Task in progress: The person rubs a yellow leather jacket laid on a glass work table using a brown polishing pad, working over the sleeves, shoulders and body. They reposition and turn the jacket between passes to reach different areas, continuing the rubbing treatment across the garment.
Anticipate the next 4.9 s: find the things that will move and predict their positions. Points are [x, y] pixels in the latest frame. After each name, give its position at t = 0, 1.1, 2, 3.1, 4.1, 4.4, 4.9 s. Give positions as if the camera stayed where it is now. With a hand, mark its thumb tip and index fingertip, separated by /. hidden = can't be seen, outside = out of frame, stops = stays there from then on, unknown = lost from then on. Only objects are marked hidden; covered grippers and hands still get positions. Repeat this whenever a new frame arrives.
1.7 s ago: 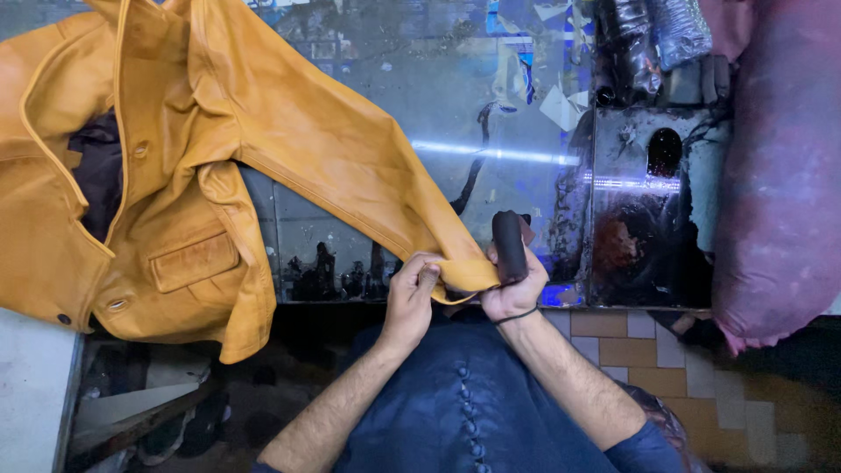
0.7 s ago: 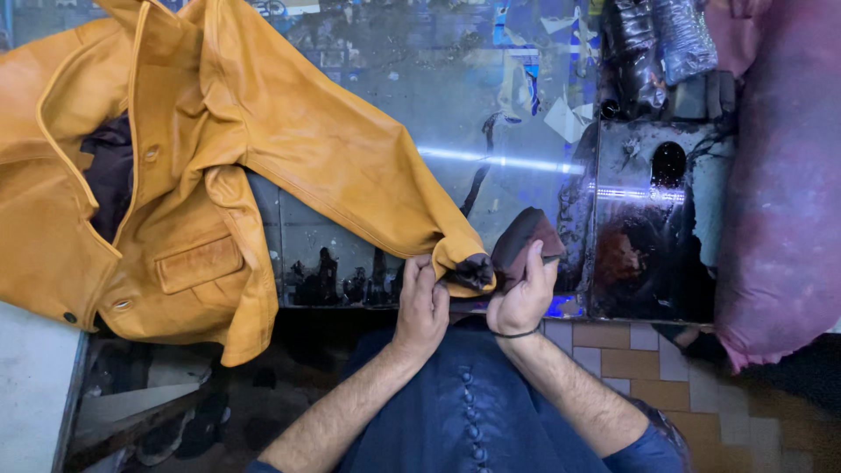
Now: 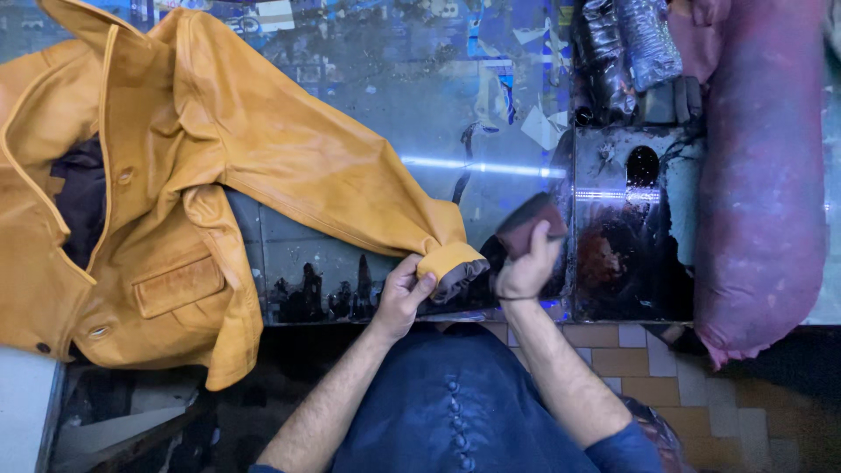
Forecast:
yellow leather jacket: [164, 187] [193, 198] [200, 218] [202, 200] [197, 187] [193, 193] [195, 199]
brown polishing pad: [530, 226] [547, 276] [479, 290] [513, 232] [525, 299] [518, 303] [527, 267]
left hand: [434, 275]/[440, 271] [461, 217]/[490, 239] [438, 212]/[492, 227] [448, 232]/[490, 263] [459, 268]/[452, 248] [469, 275]/[476, 238] [470, 264]/[487, 260]
right hand: [550, 233]/[542, 218] [560, 269]/[554, 250] [494, 290]/[467, 281] [535, 243]/[509, 237] [539, 291]/[518, 271] [539, 297]/[517, 276] [544, 279]/[530, 262]

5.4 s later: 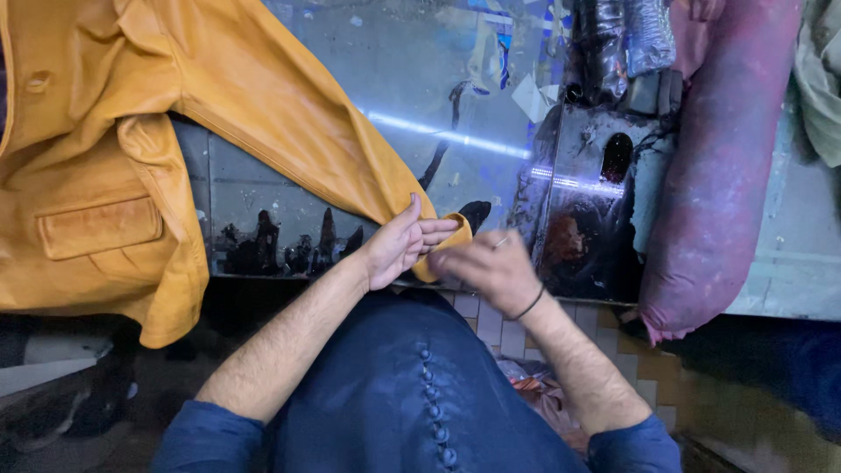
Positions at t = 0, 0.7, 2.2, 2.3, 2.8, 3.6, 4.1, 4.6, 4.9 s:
yellow leather jacket: [121, 118] [122, 113] [135, 93] [134, 95] [144, 95] [137, 99] [137, 92] stops
brown polishing pad: [444, 265] [463, 225] [446, 299] [427, 308] [465, 261] [449, 240] [462, 239] [430, 277] [433, 279]
left hand: [413, 196]/[458, 225] [407, 197]/[453, 225] [378, 258]/[401, 239] [369, 264]/[401, 242] [387, 270]/[412, 254] [386, 238]/[419, 252] [401, 203]/[440, 236] [407, 201]/[447, 225] [409, 189]/[452, 215]
right hand: [459, 268]/[442, 259] [459, 252]/[442, 239] [465, 300]/[450, 269] [449, 311]/[441, 282] [472, 280]/[468, 254] [458, 256]/[439, 241] [474, 255]/[453, 239] [455, 285]/[440, 271] [456, 280]/[441, 267]

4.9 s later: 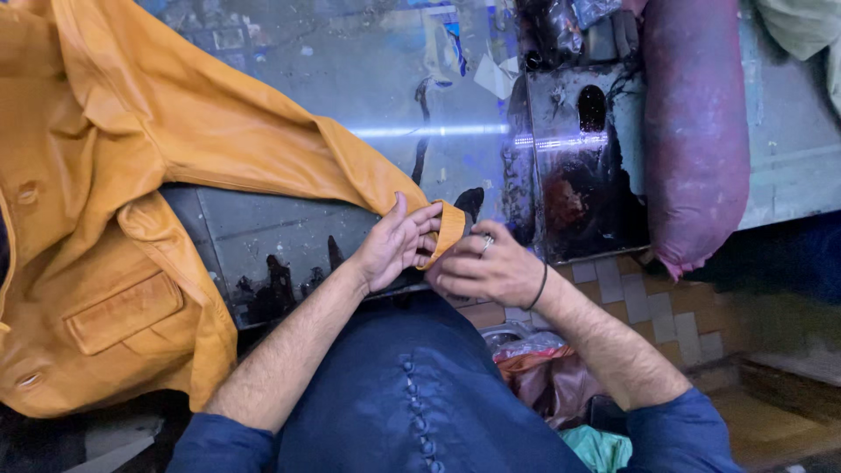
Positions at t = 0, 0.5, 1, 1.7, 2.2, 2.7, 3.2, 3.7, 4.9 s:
yellow leather jacket: [112, 177] [107, 183] [104, 195] [134, 164] [175, 131] [166, 144] [160, 151] [163, 157] [134, 163]
brown polishing pad: [444, 273] [453, 231] [457, 192] [443, 246] [379, 293] [415, 308] [450, 342] [428, 335] [512, 293]
left hand: [397, 194]/[446, 206] [386, 209]/[433, 222] [413, 272]/[423, 255] [328, 287]/[355, 244] [322, 244]/[333, 222] [403, 269]/[400, 240] [401, 299]/[422, 271] [426, 246]/[440, 232] [417, 249]/[424, 223]
right hand: [467, 268]/[449, 260] [455, 246]/[434, 240] [476, 198]/[457, 185] [450, 241]/[431, 241] [392, 302]/[375, 281] [423, 315]/[425, 273] [473, 331]/[463, 306] [453, 334]/[438, 311] [522, 288]/[528, 273]

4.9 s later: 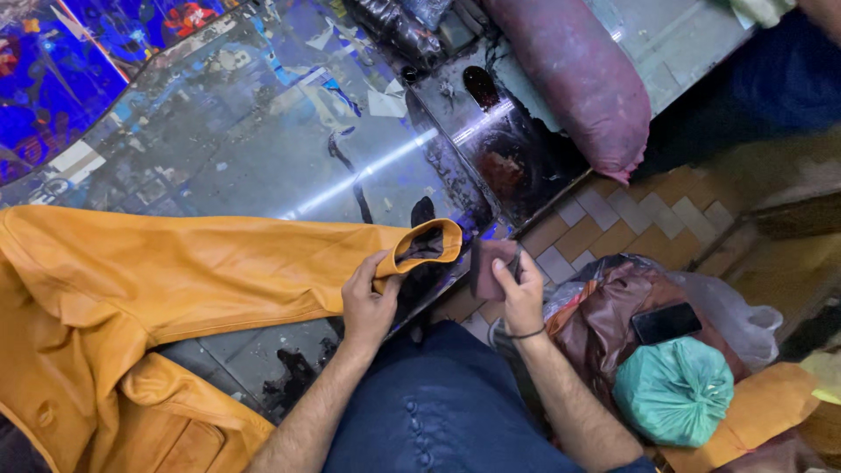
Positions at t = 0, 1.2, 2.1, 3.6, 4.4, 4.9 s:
yellow leather jacket: [112, 335] [114, 341] [109, 333] [120, 317] [104, 345] [95, 395]
brown polishing pad: [494, 268] [461, 244] [498, 265] [481, 277] [502, 224] [450, 211]
left hand: [394, 276]/[387, 251] [407, 300]/[413, 274] [441, 321]/[438, 288] [406, 290]/[397, 278] [424, 309]/[415, 287] [397, 293]/[388, 279]
right hand: [499, 259]/[498, 245] [465, 263]/[464, 239] [500, 257]/[507, 245] [480, 280]/[495, 268] [497, 222]/[513, 211] [458, 206]/[458, 191]

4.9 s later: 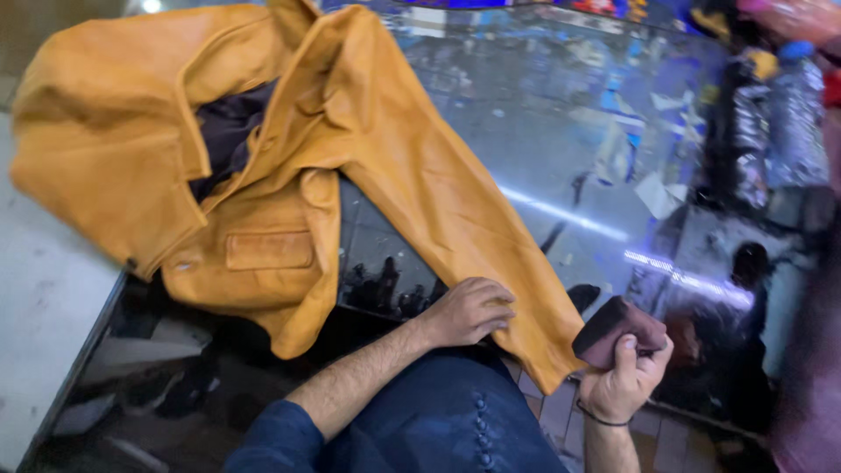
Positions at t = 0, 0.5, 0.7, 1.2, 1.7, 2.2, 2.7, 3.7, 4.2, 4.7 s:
yellow leather jacket: [282, 164] [290, 167] [290, 167] [294, 166] [275, 161] [254, 147] [353, 177] [350, 182] [332, 193] [301, 185]
brown polishing pad: [616, 332] [510, 281] [500, 278] [458, 288] [450, 284] [482, 299] [595, 374] [617, 420] [511, 387] [495, 392]
left hand: [500, 329]/[507, 313] [175, 194]/[169, 184] [21, 174]/[23, 165] [87, 163]/[91, 150] [2, 119]/[23, 123] [123, 143]/[123, 137] [338, 293]/[348, 279] [396, 301]/[425, 276] [217, 29]/outside [239, 93]/[254, 97]
right hand: [629, 337]/[642, 327] [522, 280]/[527, 267] [508, 278]/[511, 268] [469, 286]/[474, 271] [459, 284]/[465, 273] [490, 304]/[501, 293] [610, 390]/[585, 361] [630, 442]/[597, 403] [530, 395]/[541, 384] [505, 394]/[514, 383]

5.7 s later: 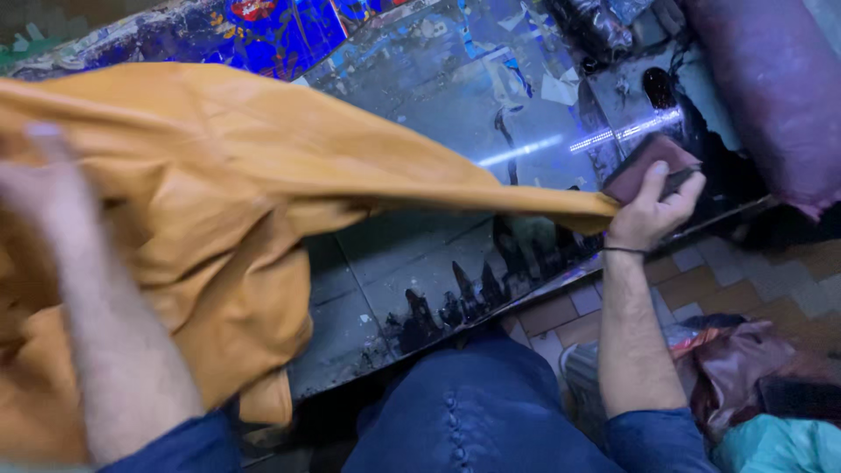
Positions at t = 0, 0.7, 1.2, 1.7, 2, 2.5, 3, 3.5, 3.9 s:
yellow leather jacket: [184, 223] [224, 227] [248, 247] [266, 235] [255, 234] [211, 219] [219, 240] [233, 238] [264, 216]
brown polishing pad: [649, 168] [603, 165] [602, 239] [591, 273] [610, 234] [629, 222] [591, 261] [658, 172] [623, 247]
left hand: [92, 125]/[31, 118] [291, 147]/[287, 155] [317, 201]/[298, 200] [526, 262]/[534, 217] [538, 284]/[554, 246] [370, 194]/[365, 178] [311, 214]/[311, 201] [331, 201]/[343, 191] [417, 218]/[424, 205]
right hand: [665, 163]/[670, 158] [607, 148]/[601, 144] [613, 232]/[607, 221] [594, 268]/[592, 258] [630, 238]/[622, 222] [642, 216]/[639, 204] [602, 250]/[595, 236] [660, 167]/[668, 158] [635, 252]/[633, 236]

